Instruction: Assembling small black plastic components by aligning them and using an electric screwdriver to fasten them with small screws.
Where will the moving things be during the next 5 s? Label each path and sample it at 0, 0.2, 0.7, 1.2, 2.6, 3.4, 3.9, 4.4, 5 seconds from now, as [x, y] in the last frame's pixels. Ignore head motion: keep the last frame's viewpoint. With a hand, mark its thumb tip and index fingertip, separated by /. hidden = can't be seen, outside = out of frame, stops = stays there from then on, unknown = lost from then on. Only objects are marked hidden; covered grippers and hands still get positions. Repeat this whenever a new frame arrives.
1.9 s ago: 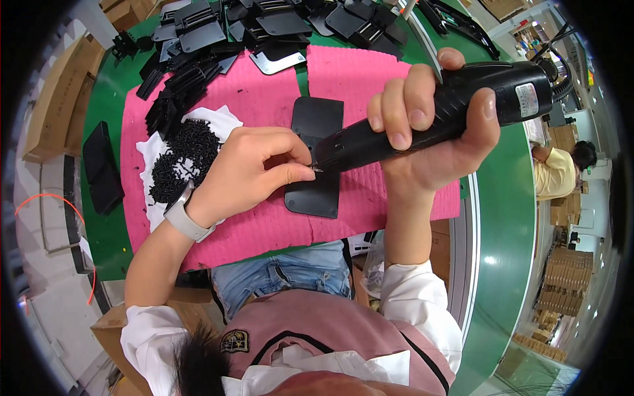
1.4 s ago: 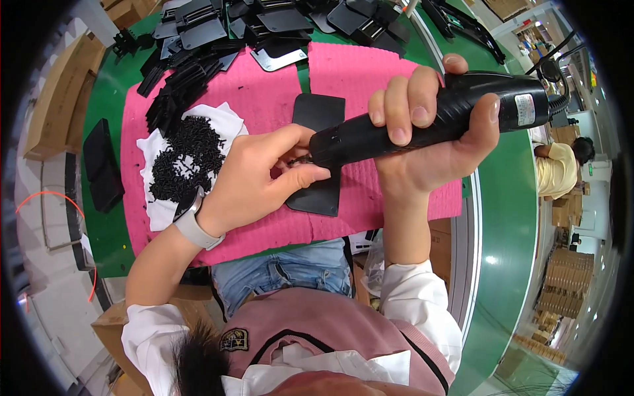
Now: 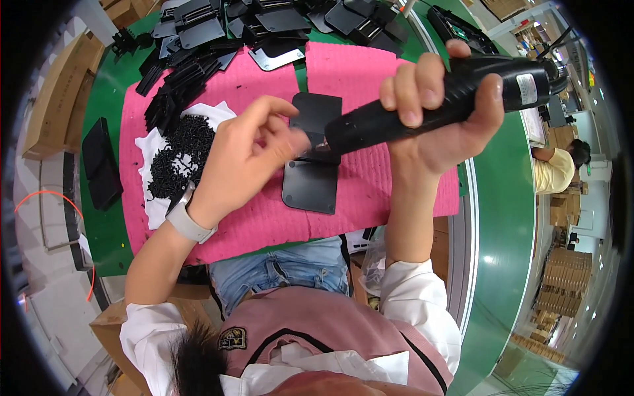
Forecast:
black electric screwdriver: [436, 104] [429, 93] [392, 70] [379, 75] [427, 132] [415, 152] [411, 136] [421, 130] [438, 107]
left hand: [301, 136]/[293, 124] [296, 139]/[287, 125] [298, 145]/[289, 141] [298, 146]/[287, 142] [263, 158]/[258, 155] [271, 172]/[271, 164] [274, 181]/[270, 173] [288, 195]/[285, 164] [289, 193]/[296, 158]
right hand: [499, 86]/[457, 39] [467, 87]/[408, 29] [317, 96]/[321, 54] [308, 94]/[306, 58] [507, 143]/[452, 65] [498, 173]/[445, 84] [495, 125]/[448, 67] [508, 121]/[452, 58] [441, 95]/[398, 58]

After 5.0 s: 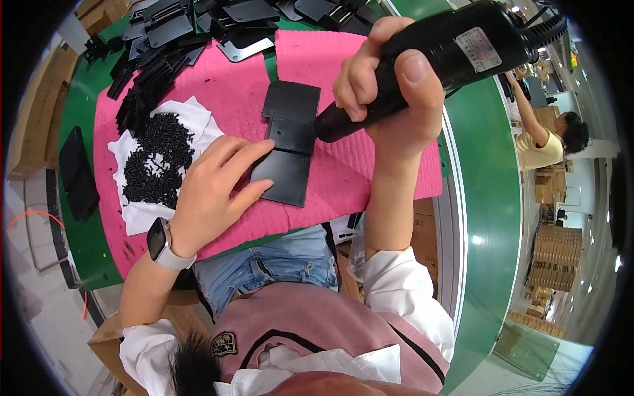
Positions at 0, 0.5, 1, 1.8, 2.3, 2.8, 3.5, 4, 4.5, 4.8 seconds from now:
black electric screwdriver: [411, 74] [407, 70] [429, 86] [406, 93] stops
black plastic winged base: [288, 143] [287, 144] [287, 144] [267, 166] [175, 225] [129, 382] hidden hidden hidden hidden
black plastic winged base: hidden hidden hidden hidden hidden [241, 9] [228, 6] [109, 109] [95, 119] [106, 118]
small black slotted cover: hidden hidden hidden hidden hidden hidden hidden hidden [161, 83] [171, 74]
left hand: [263, 183]/[268, 146] [261, 182]/[268, 148] [263, 178]/[261, 142] [231, 178]/[217, 156] [131, 227]/[144, 208] [126, 383]/[126, 388] [56, 191]/[65, 168] [96, 118]/[105, 91] [70, 122]/[83, 102] [79, 120]/[92, 99]
right hand: [414, 61]/[366, 30] [361, 71]/[342, 51] [411, 79]/[367, 32] [286, 172]/[276, 145] [212, 236]/[231, 220] [250, 45]/[245, 29] [273, 11]/outside [181, 92]/[161, 75] [172, 82]/[159, 67] [179, 82]/[174, 67]

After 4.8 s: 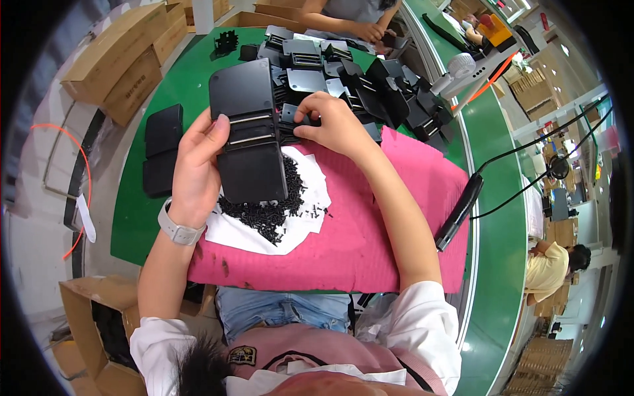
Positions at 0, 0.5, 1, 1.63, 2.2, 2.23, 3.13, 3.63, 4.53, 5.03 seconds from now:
black electric screwdriver: [459, 211] [459, 211] [459, 211] [459, 211] [459, 211] [459, 211] [459, 211] [459, 211] [478, 206] [473, 236]
black plastic winged base: [248, 131] [245, 137] [262, 151] [262, 151] [277, 163] [277, 161] [334, 226] [363, 224] stops
small black slotted cover: [295, 121] [307, 125] [311, 127] [323, 105] [296, 159] [294, 158] [343, 236] [373, 227] [379, 223] [379, 223]
left hand: [220, 113]/[235, 101] [211, 115]/[242, 102] [233, 133]/[253, 115] [227, 124]/[259, 124] [250, 142]/[269, 127] [252, 142]/[268, 127] [318, 221]/[319, 196] [314, 220]/[318, 211] [327, 208]/[332, 202] [351, 225]/[355, 219]
right hand: [300, 132]/[299, 116] [305, 140]/[305, 116] [310, 134]/[307, 115] [334, 110]/[331, 98] [291, 151]/[287, 137] [290, 149]/[287, 135] [349, 209]/[361, 157] [385, 201]/[396, 175] [481, 210]/[468, 178] [525, 264]/[501, 182]

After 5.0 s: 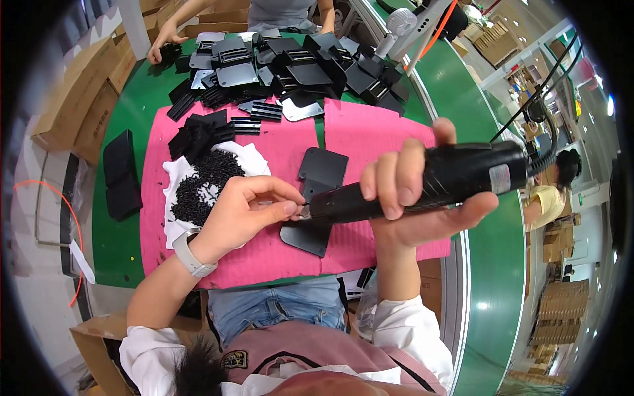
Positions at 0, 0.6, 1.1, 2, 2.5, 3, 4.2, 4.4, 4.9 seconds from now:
black electric screwdriver: [421, 183] [409, 183] [411, 190] [426, 166] [417, 159] [436, 211] [418, 191] [408, 191] [400, 178]
left hand: [293, 204]/[299, 197] [293, 222]/[297, 208] [291, 216]/[292, 205] [305, 190]/[297, 178] [306, 189]/[295, 185] [262, 171]/[254, 163] [273, 212]/[277, 209] [276, 217]/[278, 211] [277, 216]/[275, 201]
right hand: [503, 204]/[439, 112] [490, 188]/[434, 126] [495, 197]/[449, 132] [442, 177]/[395, 121] [402, 173]/[383, 135] [469, 247]/[436, 170] [512, 219]/[452, 135] [503, 215]/[441, 138] [482, 168]/[432, 119]

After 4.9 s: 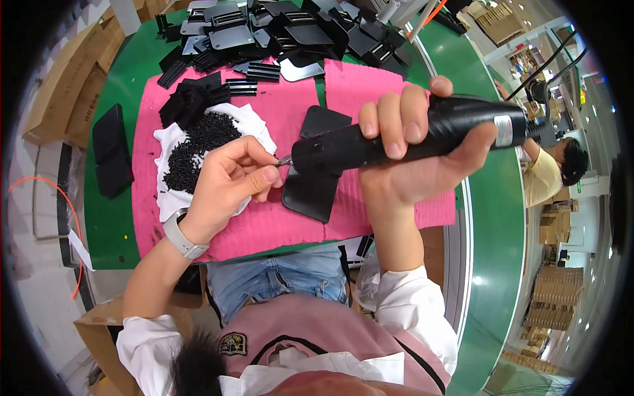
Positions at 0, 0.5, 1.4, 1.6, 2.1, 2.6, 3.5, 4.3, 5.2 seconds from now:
black electric screwdriver: [414, 134] [415, 96] [400, 95] [438, 101] [413, 120] stops
black plastic winged base: [317, 163] [317, 164] [312, 185] [318, 163] [312, 167] [261, 220] [118, 340] hidden hidden
black plastic winged base: hidden hidden hidden hidden hidden hidden [241, 35] [170, 113] [193, 106]
left hand: [278, 178]/[275, 162] [306, 154]/[295, 147] [305, 154]/[301, 140] [311, 168]/[296, 130] [297, 170]/[306, 133] [238, 226]/[240, 215] [114, 332]/[115, 328] [172, 108]/[189, 98] [192, 111]/[203, 85]
right hand: [499, 130]/[448, 73] [410, 81]/[367, 52] [302, 126]/[317, 88] [419, 81]/[401, 50] [350, 172]/[357, 119] [345, 195]/[333, 204] [240, 60]/[238, 23] [218, 163]/[196, 143] [239, 103]/[225, 96]

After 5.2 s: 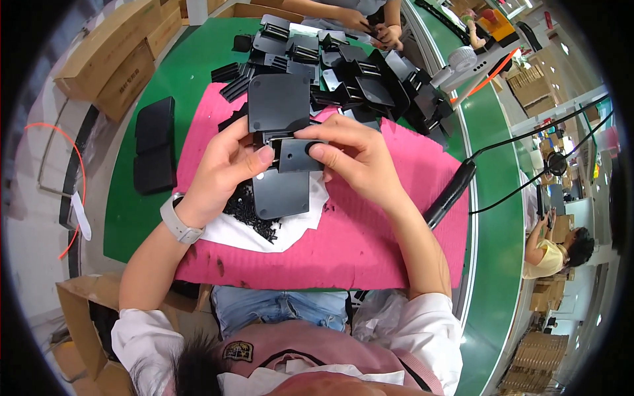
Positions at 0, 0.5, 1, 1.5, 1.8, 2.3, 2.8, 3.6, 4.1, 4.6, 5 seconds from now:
black electric screwdriver: [449, 195] [449, 195] [449, 195] [449, 195] [449, 195] [468, 189] [481, 222] [487, 198] [473, 183] [467, 183] [471, 187]
black plastic winged base: [279, 147] [285, 160] [367, 171] [373, 212] [373, 212] [373, 212] [373, 212] [364, 208] stops
small black slotted cover: [300, 155] [290, 161] [370, 166] [376, 207] [377, 207] [377, 207] [374, 206] [370, 206] stops
left hand: [272, 147]/[281, 119] [277, 157]/[287, 131] [291, 172]/[293, 150] [324, 211]/[324, 205] [331, 191]/[329, 188] [332, 182]/[334, 196] [342, 216]/[341, 212] [362, 192]/[353, 180] [356, 198]/[350, 189] stops
right hand: [314, 151]/[300, 138] [306, 150]/[307, 135] [383, 154]/[377, 144] [392, 202]/[403, 185] [451, 190]/[471, 198] [486, 175]/[464, 138] [518, 216]/[498, 177] [475, 179]/[459, 143] [406, 177]/[421, 151] [401, 186]/[416, 152] [418, 191]/[421, 157]

